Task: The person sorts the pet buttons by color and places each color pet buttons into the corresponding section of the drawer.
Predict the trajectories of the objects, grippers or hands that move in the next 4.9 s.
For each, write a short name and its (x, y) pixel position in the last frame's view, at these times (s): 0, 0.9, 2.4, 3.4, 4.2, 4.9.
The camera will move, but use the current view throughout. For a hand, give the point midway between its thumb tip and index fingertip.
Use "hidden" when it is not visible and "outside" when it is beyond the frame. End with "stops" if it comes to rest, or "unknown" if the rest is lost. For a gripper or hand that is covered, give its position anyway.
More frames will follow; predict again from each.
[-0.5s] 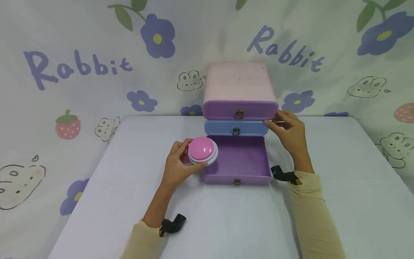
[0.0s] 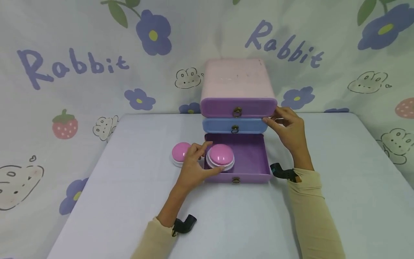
pink pet button with white base: (182, 153) (182, 153) (180, 154) (185, 149) (228, 154) (248, 154)
left hand: (210, 155) (172, 154) (173, 156) (180, 151) (223, 156) (240, 155)

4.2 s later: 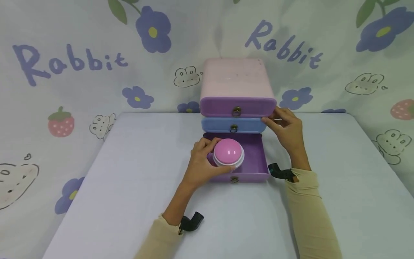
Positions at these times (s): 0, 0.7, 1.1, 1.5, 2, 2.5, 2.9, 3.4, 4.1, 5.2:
pink pet button with white base: (228, 153) (248, 153) (250, 161) stops
purple drawer with ring pull: (235, 158) (235, 158) (235, 158) (235, 158) (235, 158) (235, 158) (235, 155) (235, 153) (235, 148) (234, 142)
left hand: (223, 156) (239, 155) (245, 156) (241, 163) (236, 188) (227, 187) (226, 181) (225, 175) (226, 164) (225, 149)

